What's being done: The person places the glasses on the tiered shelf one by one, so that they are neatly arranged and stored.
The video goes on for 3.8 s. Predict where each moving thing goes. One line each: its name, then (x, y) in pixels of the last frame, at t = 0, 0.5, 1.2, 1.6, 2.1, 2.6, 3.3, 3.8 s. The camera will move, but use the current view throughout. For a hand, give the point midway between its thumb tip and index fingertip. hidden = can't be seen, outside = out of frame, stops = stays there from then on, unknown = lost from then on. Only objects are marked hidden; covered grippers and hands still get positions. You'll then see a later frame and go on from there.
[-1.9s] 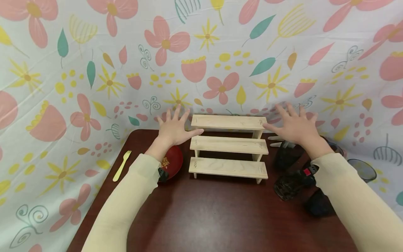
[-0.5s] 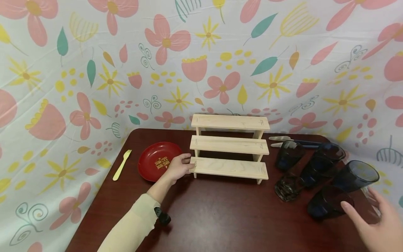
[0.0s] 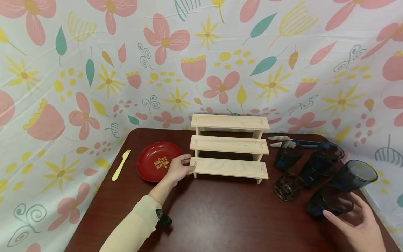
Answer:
tall blue-gray glass: (329, 202) (328, 202) (330, 202) (345, 200) (330, 162) (269, 121) (217, 106) (214, 106)
right hand: (349, 201) (337, 198) (340, 199) (352, 193) (335, 160) (276, 118) (223, 101) (219, 102)

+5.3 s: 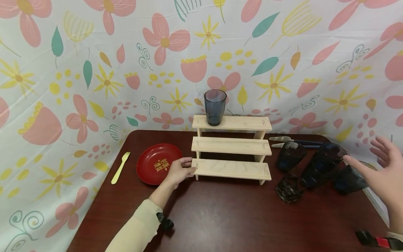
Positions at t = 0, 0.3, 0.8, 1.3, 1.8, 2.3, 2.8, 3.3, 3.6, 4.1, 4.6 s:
tall blue-gray glass: (351, 179) (351, 179) (356, 177) (358, 178) (378, 167) (367, 137) (306, 113) (267, 107) (257, 108) stops
right hand: (371, 146) (379, 166) (363, 174) (364, 172) (391, 165) (377, 133) (313, 109) (274, 101) (264, 102) (261, 103) (278, 102)

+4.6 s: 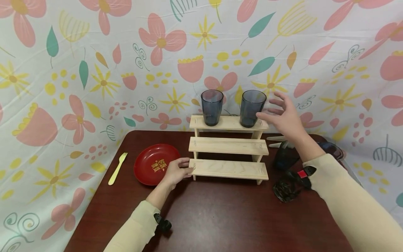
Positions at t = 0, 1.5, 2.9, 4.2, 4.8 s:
smoky gray glass: hidden (316, 171) (319, 157) (219, 135) (213, 134)
right hand: (274, 102) (329, 169) (327, 153) (225, 130) (220, 129)

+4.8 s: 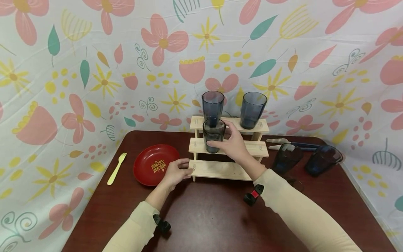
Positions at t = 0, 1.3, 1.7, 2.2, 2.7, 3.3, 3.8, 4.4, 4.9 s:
smoky gray glass: (288, 158) (288, 158) (288, 158) (288, 158) (289, 158) (289, 145) (270, 139) (253, 137) (253, 137)
right hand: (220, 130) (300, 139) (300, 147) (297, 154) (297, 152) (299, 140) (279, 133) (261, 131) (269, 130)

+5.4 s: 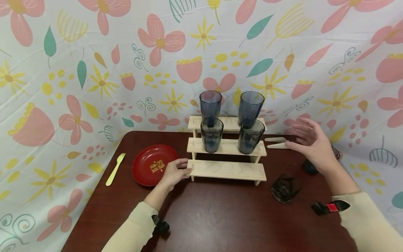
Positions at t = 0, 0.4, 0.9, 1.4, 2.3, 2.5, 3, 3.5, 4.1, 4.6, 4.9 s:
dark tinted glass: (314, 163) (314, 163) (322, 159) (322, 159) (322, 152) (314, 153) (276, 159) (236, 162) (215, 162) (210, 162) (210, 162)
right hand: (300, 131) (331, 135) (330, 148) (321, 156) (326, 148) (319, 149) (281, 156) (242, 158) (220, 159) stops

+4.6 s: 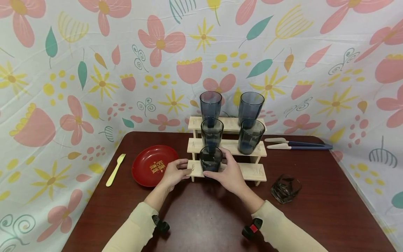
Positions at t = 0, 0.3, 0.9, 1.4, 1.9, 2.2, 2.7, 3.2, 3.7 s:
short faceted glass: (286, 189) (286, 189) (286, 189) (286, 189) (287, 189) (287, 189) (286, 190) (283, 180) (263, 171)
right hand: (217, 159) (219, 159) (255, 166) (293, 177) (292, 183) (292, 184) (292, 185) (288, 175) (267, 166)

